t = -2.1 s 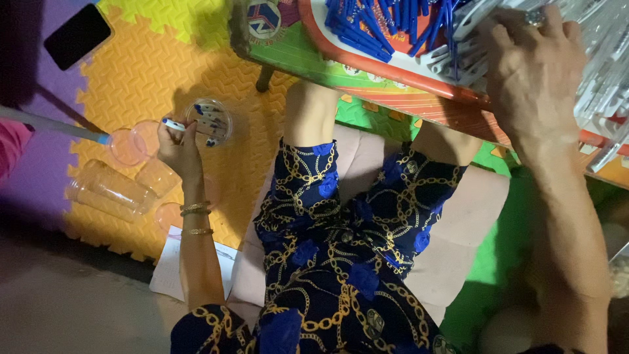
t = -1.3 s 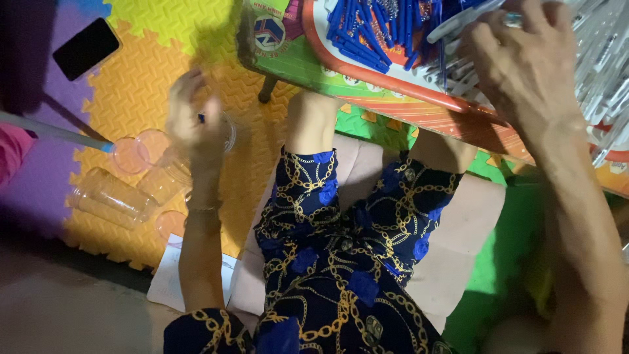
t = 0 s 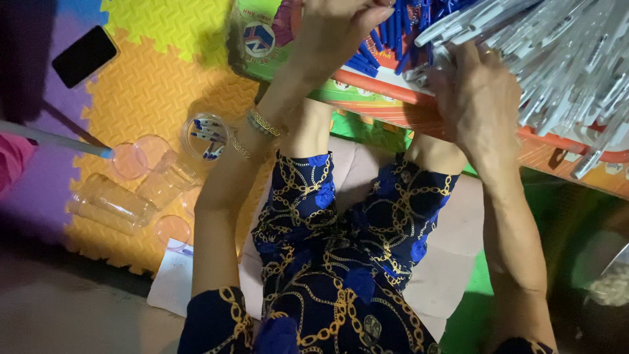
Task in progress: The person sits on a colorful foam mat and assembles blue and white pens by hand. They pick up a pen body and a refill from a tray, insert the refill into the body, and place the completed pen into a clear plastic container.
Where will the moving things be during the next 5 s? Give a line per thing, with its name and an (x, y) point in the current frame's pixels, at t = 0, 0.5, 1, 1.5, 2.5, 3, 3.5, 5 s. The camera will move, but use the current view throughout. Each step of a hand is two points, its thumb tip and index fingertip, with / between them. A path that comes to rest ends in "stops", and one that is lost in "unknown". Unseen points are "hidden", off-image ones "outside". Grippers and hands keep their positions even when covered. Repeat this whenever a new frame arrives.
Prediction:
clear pen barrel with white clip: (444, 59) (472, 68) (524, 109) (521, 112) (544, 106) (525, 132) (519, 117) (428, 134)
thin blue ink refill: hidden (450, 53) (449, 66) (446, 70) (549, 82) (508, 83) (540, 97) (558, 124)
left hand: (385, 2)/(377, 14) (386, 9)/outside (406, 21)/(414, 14) (403, 20)/(417, 15) (438, 60)/(448, 45) (433, 61)/(440, 43) (454, 91)/(452, 86) (394, 148)/(401, 136)
right hand: (437, 72)/(457, 61) (466, 80)/(460, 84) (486, 107)/(486, 103) (481, 110)/(479, 107) (496, 72)/(509, 78) (487, 95)/(538, 81) (493, 88)/(489, 87) (492, 127)/(503, 131)

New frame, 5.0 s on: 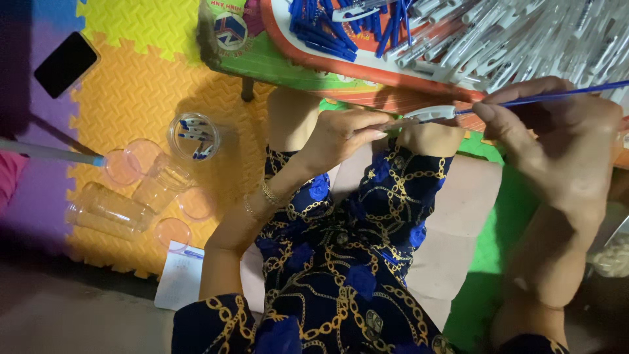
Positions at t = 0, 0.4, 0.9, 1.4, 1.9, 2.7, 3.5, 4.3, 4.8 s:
clear pen barrel with white clip: (415, 118) (406, 127) (343, 101) (324, 78) (345, 73) (395, 104) (395, 119) (384, 112) (383, 111)
thin blue ink refill: (545, 97) (389, 130) hidden hidden hidden hidden hidden hidden hidden
blue plastic pen plunger: hidden hidden hidden (359, 53) (372, 92) (484, 72) (450, 97) (444, 99) (442, 100)
left hand: (382, 135)/(388, 121) (382, 142)/(386, 125) (339, 119)/(346, 130) (335, 95)/(337, 75) (363, 94)/(367, 82) (389, 117)/(399, 91) (389, 136)/(402, 104) (376, 126)/(385, 99) (376, 121)/(384, 104)
right hand: (477, 106)/(489, 110) (492, 97)/(484, 97) (357, 38)/(360, 41) (381, 66)/(383, 68) (364, 114)/(376, 79) (496, 67)/(515, 47) (477, 86)/(474, 79) (465, 89)/(469, 88) (463, 85)/(470, 93)

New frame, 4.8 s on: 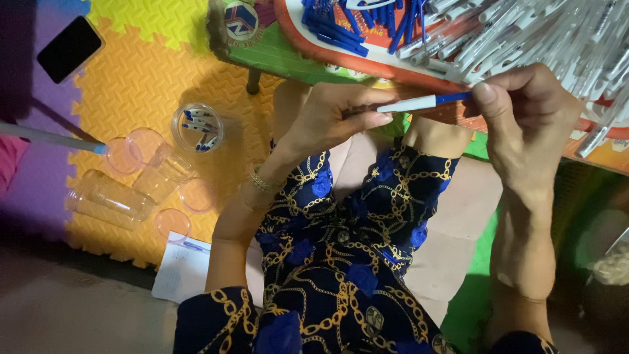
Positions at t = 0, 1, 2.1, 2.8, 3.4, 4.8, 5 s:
clear pen barrel with white clip: (395, 106) (402, 105) (407, 110) (408, 114) (409, 111) (422, 123) (422, 125)
blue plastic pen plunger: (457, 97) (466, 96) (462, 104) (466, 105) (475, 103) (467, 124) (466, 128)
left hand: (388, 117)/(397, 99) (394, 114)/(395, 114) (398, 123)/(408, 101) (399, 127)/(410, 124) (399, 121)/(409, 103) (412, 130)/(402, 131) (407, 133)/(412, 123)
right hand: (480, 82)/(486, 92) (497, 78)/(498, 90) (477, 91)/(477, 98) (493, 92)/(491, 102) (512, 88)/(516, 104) (472, 135)/(477, 119) (469, 138)/(476, 126)

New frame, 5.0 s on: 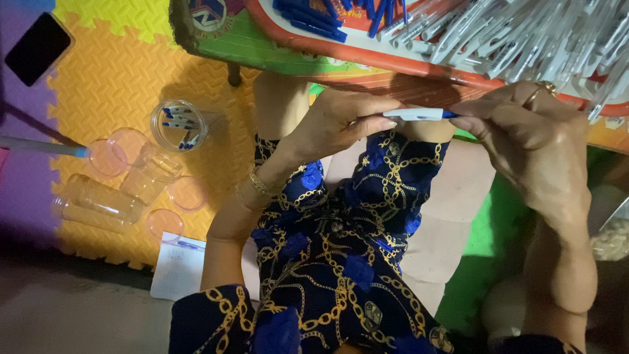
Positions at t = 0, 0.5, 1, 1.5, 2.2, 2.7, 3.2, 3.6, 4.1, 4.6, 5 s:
clear pen barrel with white clip: (405, 114) (405, 115) (400, 117) (401, 118) (410, 118) (404, 116) (400, 123) (400, 126) (406, 122) (406, 124) (409, 130)
blue plastic pen plunger: (451, 115) (476, 115) (454, 119) (451, 119) (452, 117) (457, 113) (446, 124) (444, 128) (454, 124) (464, 127) (456, 133)
left hand: (391, 123)/(395, 112) (391, 124)/(400, 107) (387, 126)/(377, 135) (390, 127)/(397, 120) (395, 130)/(405, 114) (391, 126)/(394, 117) (388, 132)/(390, 124) (384, 134)/(392, 122) (394, 131)/(400, 118) (391, 130)/(401, 121) (393, 135)/(406, 123)
right hand: (455, 125)/(462, 112) (481, 120)/(489, 103) (470, 123)/(477, 120) (464, 118)/(467, 116) (458, 112)/(459, 113) (459, 113)/(467, 113) (453, 123)/(455, 122) (455, 132)/(452, 126) (460, 122)/(463, 122) (484, 128)/(489, 128) (459, 133)/(460, 134)

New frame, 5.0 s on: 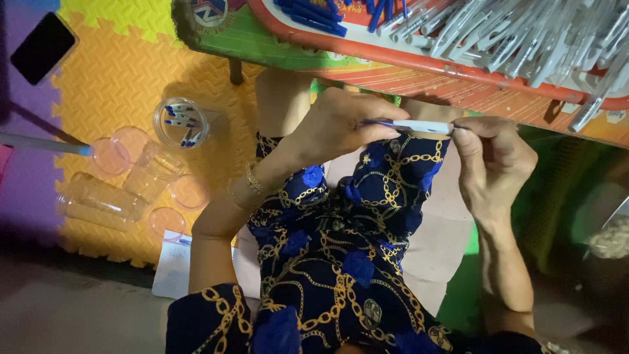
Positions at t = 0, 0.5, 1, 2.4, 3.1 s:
blue plastic pen plunger: (457, 128) (456, 126) (466, 126) (474, 136) (463, 138)
left hand: (394, 131)/(407, 118) (394, 130)/(403, 118) (389, 121)/(396, 110) (395, 127)/(405, 120) (398, 134)/(407, 124)
right hand: (460, 128)/(461, 129) (450, 127)/(455, 124) (501, 130)/(498, 131) (482, 143)/(492, 132) (461, 141)/(482, 135)

